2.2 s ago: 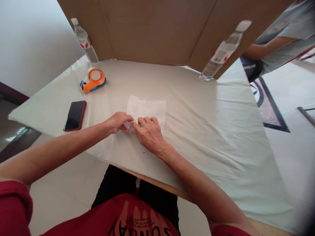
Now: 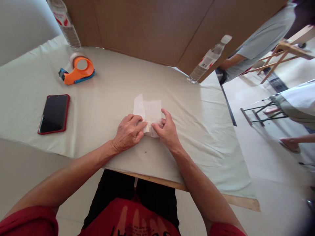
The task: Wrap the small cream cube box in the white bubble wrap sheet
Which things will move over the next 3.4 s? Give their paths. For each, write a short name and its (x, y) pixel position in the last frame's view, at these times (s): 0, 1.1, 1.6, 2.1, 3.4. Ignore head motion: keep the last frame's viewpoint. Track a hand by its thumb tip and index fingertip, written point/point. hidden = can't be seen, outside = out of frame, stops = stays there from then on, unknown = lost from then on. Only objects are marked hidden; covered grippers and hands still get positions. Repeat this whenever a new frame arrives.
white bubble wrap sheet: (148, 117) (143, 113) (144, 116) stops
left hand: (139, 128)/(146, 125) (143, 126)/(142, 124) (144, 127)/(144, 123) (145, 126)/(149, 119) (143, 126)/(140, 113)
right hand: (153, 123)/(160, 109) (149, 131)/(147, 111) (157, 113)/(154, 109) (147, 114)/(144, 112) (147, 104)/(149, 107)

